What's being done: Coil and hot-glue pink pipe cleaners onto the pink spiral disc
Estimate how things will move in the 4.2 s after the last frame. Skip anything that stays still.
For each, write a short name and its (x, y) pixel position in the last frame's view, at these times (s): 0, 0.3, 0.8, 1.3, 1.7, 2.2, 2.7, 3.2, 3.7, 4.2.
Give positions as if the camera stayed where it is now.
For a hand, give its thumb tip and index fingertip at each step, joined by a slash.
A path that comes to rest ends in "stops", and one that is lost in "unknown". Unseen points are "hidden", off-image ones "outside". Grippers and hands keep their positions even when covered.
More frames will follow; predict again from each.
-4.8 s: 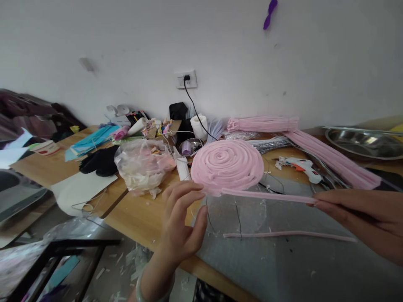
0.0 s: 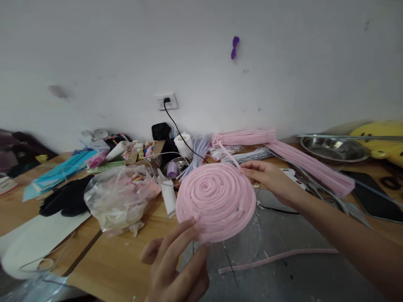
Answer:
pink spiral disc on wire frame: (215, 200) (215, 202) (216, 200) (216, 200) (216, 199) (217, 201) (216, 200) (213, 197) (209, 201) (226, 173)
pink pipe cleaner: (253, 201) (253, 201) (253, 199) (253, 198) (253, 199) (254, 200) (254, 200) (250, 202) (258, 219) (262, 191)
left hand: (189, 251)/(205, 249) (190, 252)/(204, 250) (198, 255)/(214, 255) (198, 255)/(211, 248) (196, 254)/(211, 248) (211, 256)/(212, 245) (198, 252)/(202, 257) (198, 261)/(181, 258) (166, 259)/(182, 256) (193, 188)/(194, 182)
right hand: (237, 171)/(237, 172) (236, 171)/(236, 173) (234, 170)/(236, 175) (235, 170)/(238, 175) (236, 170)/(237, 174) (236, 170)/(238, 175) (237, 168)/(239, 176) (241, 165)/(241, 178) (257, 175)/(255, 190) (267, 180)/(263, 188)

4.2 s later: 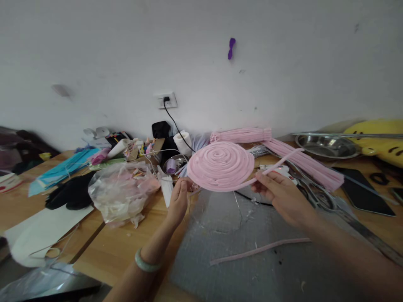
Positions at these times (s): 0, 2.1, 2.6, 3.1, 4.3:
white hot glue gun: (278, 170) (278, 170) (278, 172) (288, 165) (294, 229)
pink pipe cleaner: hidden (152, 151) (138, 148) (129, 147) (141, 146)
right hand: (256, 170)/(254, 179) (219, 189)/(211, 191) (284, 175)/(294, 183) (292, 168)/(292, 177) (284, 222)/(269, 217)

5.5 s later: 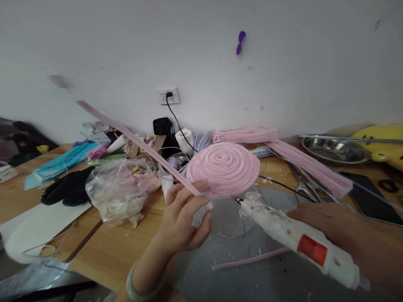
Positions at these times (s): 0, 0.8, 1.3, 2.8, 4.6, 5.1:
white hot glue gun: (297, 236) hidden hidden (313, 220) hidden hidden
pink pipe cleaner: (145, 147) (133, 144) (132, 144) (137, 145) (130, 146) (127, 147)

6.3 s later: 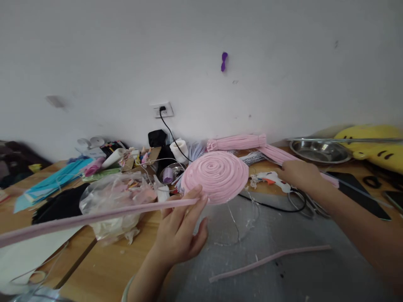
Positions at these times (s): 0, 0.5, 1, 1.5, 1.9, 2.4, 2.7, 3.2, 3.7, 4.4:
pink spiral disc on wire frame: (215, 177) (212, 168) (213, 177) stops
pink pipe cleaner: (98, 216) (88, 264) (200, 152) (236, 226) (233, 227) (236, 220) (238, 216) (241, 209) (245, 203) (242, 197)
left hand: (200, 214)/(207, 195) (201, 226)/(209, 211) (194, 226)/(209, 214) (182, 217)/(179, 217) (177, 208)/(176, 210) (177, 209)/(172, 202) (177, 201)/(172, 198) (168, 222)/(175, 232) (158, 206)/(164, 211) (177, 196)/(178, 202)
right hand: (272, 166)/(280, 175) (179, 214)/(187, 222) (191, 201)/(197, 216) (239, 242)/(220, 237) (238, 254)/(224, 247) unknown

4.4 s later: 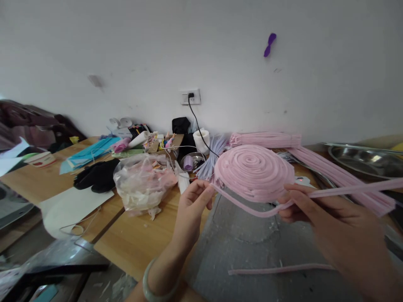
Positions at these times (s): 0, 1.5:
left hand: (213, 186)/(211, 192) (222, 177)/(224, 168)
right hand: (290, 188)/(287, 190) (298, 185)/(298, 183)

